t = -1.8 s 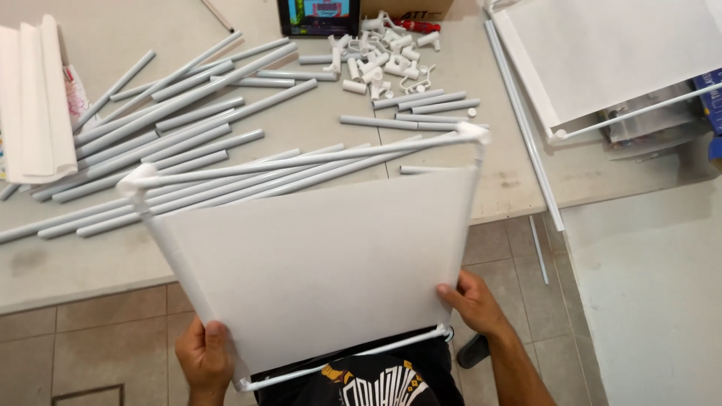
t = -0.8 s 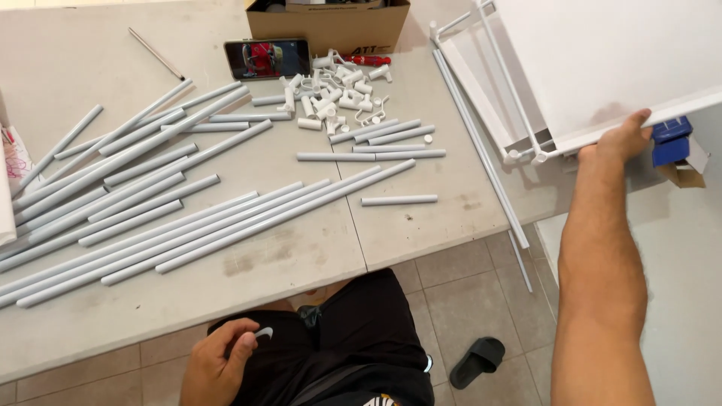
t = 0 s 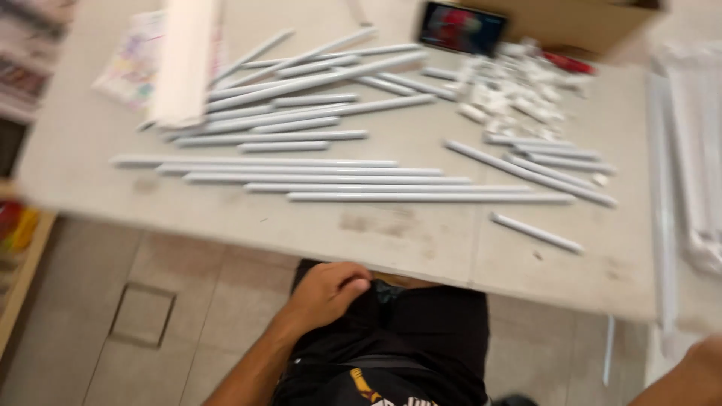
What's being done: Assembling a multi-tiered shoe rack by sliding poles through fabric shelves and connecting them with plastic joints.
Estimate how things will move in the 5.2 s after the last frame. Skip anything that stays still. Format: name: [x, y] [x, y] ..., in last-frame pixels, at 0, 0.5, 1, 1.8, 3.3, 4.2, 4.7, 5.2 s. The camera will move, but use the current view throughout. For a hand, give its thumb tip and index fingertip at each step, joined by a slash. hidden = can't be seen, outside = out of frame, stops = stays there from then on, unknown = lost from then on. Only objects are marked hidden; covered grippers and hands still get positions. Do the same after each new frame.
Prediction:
white fabric shelf sheet: [186, 54] [186, 54] [190, 47] [124, 117] [276, 397] [363, 306] [362, 297] [373, 274]
left hand: [364, 280]/[369, 280] [335, 265]/[337, 267] [186, 92]/[165, 78] [48, 86]/[42, 76] outside/[256, 376] [378, 230]/[362, 234] [379, 231]/[372, 227] [385, 230]/[376, 232]

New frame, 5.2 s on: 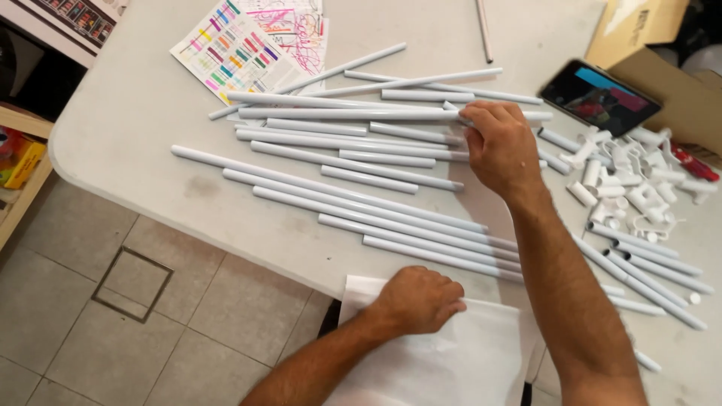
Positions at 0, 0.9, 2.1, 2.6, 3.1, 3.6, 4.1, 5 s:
white fabric shelf sheet: [446, 355] [454, 323] [461, 343] [432, 372] outside outside outside outside
thin white pole: [412, 82] [412, 82] [535, 97] [583, 353] [580, 393] outside outside outside
thin white pole: [316, 78] [301, 77] [330, 68] stops
left hand: [463, 304]/[448, 300] [466, 303]/[450, 299] [464, 305]/[449, 302] [456, 306]/[452, 299] [538, 377]/[539, 360] outside/[535, 373] outside/[538, 382] [529, 404]/[546, 400]
right hand: [471, 132]/[460, 116] [399, 89]/[384, 47] [529, 106]/[530, 103] [546, 365]/[557, 348] outside/[558, 390] outside outside outside/[573, 405]

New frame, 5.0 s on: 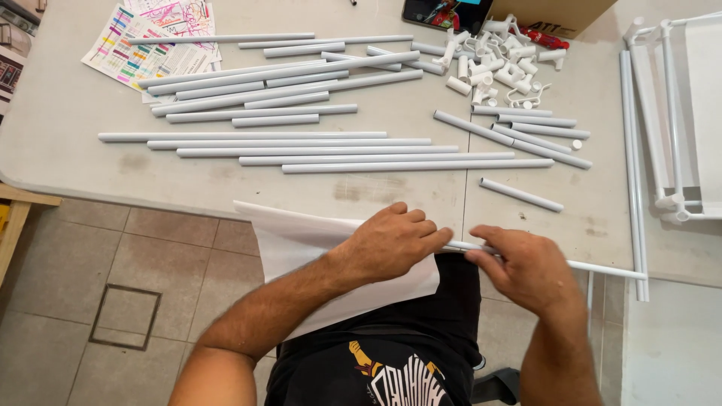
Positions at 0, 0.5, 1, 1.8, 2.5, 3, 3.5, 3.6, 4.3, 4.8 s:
white fabric shelf sheet: [338, 271] [341, 262] [321, 253] [354, 233] [350, 207] [345, 174] [350, 169] stops
thin white pole: [541, 259] [510, 249] [464, 219] [383, 181] [359, 139] [350, 111] stops
thin white pole: [221, 38] [221, 38] [221, 38] [221, 38] [221, 38] [221, 38] [221, 38] [221, 38] [227, 63] [230, 58]
left hand: [431, 239]/[445, 232] [408, 229]/[403, 223] [378, 201]/[375, 206] [425, 192]/[419, 194] [395, 137]/[401, 142] [388, 106]/[399, 109] [356, 84]/[371, 76] [311, 60]/[328, 45] [240, 41]/[245, 39] [250, 53]/[261, 52]
right hand: [471, 254]/[472, 233] [470, 246]/[478, 240] [525, 230]/[534, 226] [463, 204]/[475, 180] [445, 211]/[455, 202] [436, 208]/[447, 204] stops

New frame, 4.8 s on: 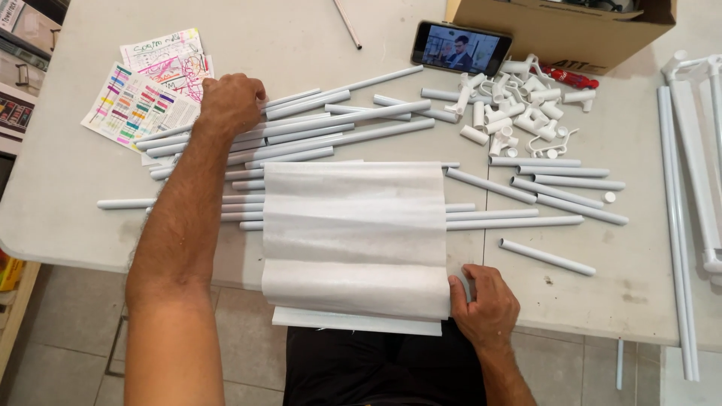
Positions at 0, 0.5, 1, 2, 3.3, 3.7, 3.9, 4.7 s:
white fabric shelf sheet: [355, 245] [355, 245] [355, 245] [349, 248] [350, 269] [349, 264] [348, 264] [345, 270]
thin white pole: [229, 115] [225, 114] [250, 171] [509, 353] [561, 387] [557, 397] [559, 400] outside
left hand: [250, 107]/[262, 103] [252, 108]/[266, 103] [290, 163]/[299, 159] [372, 338]/[381, 337] [399, 334]/[407, 338] [404, 329]/[409, 331] [403, 329]/[410, 331] [424, 352]/[430, 354]
right hand: [454, 276]/[465, 271] [454, 274]/[465, 270] [460, 261]/[467, 254] [510, 367]/[513, 360] [573, 399]/[574, 385] outside/[573, 397] outside/[573, 397] outside/[586, 405]

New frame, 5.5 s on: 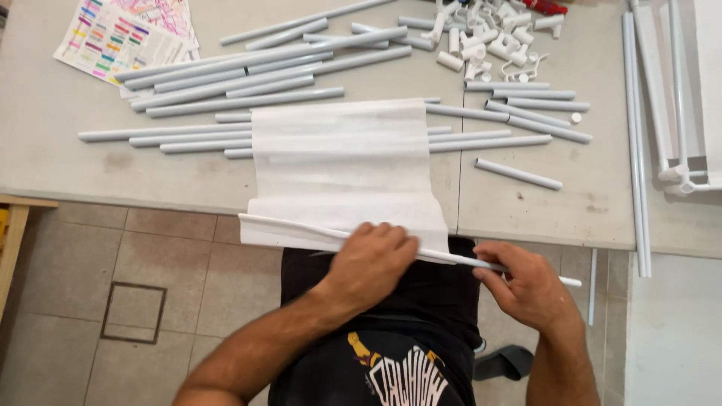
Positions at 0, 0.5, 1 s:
white fabric shelf sheet: [342, 178] [326, 168] [322, 171]
thin white pole: [457, 259] [362, 221] [355, 207]
left hand: [418, 260]/[416, 248] [374, 221]/[374, 221] [371, 210]/[364, 209]
right hand: [474, 274]/[473, 254] [407, 133]/[420, 110] [388, 33]/[422, 3]

